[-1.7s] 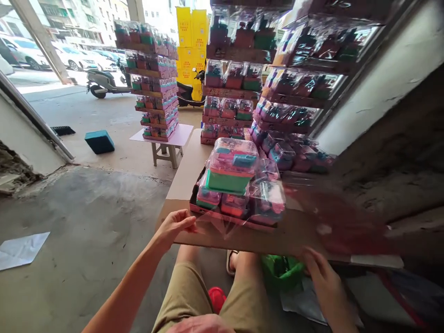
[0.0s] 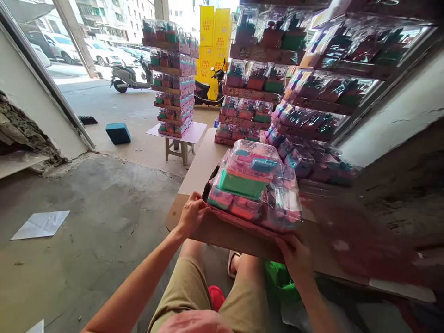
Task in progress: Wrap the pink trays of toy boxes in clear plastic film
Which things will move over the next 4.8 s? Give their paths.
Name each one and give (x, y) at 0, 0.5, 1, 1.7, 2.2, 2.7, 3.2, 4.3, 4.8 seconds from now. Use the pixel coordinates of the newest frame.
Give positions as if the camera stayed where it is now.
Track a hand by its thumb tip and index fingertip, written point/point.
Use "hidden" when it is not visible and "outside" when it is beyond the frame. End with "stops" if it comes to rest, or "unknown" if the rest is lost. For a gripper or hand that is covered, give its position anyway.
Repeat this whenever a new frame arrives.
pink tray of toy boxes: (253, 201) (253, 201) (253, 201) (253, 201) (253, 201) (253, 201) (254, 197) (241, 155) (240, 152)
green toy box with clear lid: (250, 169) (250, 169) (250, 169) (250, 169) (250, 169) (250, 169) (248, 167) (233, 131) (236, 126)
clear plastic film sheet: (251, 200) (250, 200) (251, 198) (252, 200) (252, 196) (250, 197) (253, 195) (243, 151) (242, 148)
left hand: (208, 207)/(208, 211) (208, 206)/(207, 212) (206, 206)/(205, 212) (205, 205)/(204, 206) (206, 204)/(207, 207) (208, 206)/(207, 208) (206, 205)/(205, 208) (206, 167)/(205, 167) (205, 164)/(206, 161)
right hand: (278, 236)/(278, 242) (275, 233)/(278, 242) (276, 233)/(278, 242) (280, 234)/(284, 240) (236, 232)/(217, 219) (306, 249)/(289, 235) (281, 224)/(283, 229) (264, 167)/(270, 164) (245, 116)/(254, 106)

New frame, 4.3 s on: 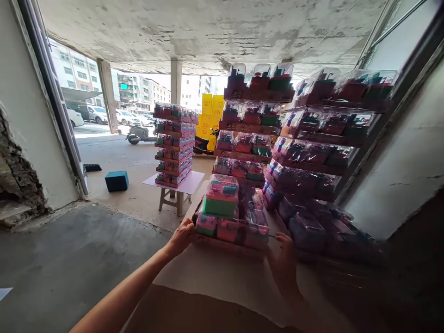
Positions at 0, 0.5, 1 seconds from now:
green toy box with clear lid: (222, 195) (226, 190) (239, 187)
left hand: (193, 234)/(191, 235) (192, 231)/(193, 227) (225, 235)/(234, 219)
right hand: (262, 240)/(270, 235) (233, 182)/(242, 171) (251, 189)/(262, 177)

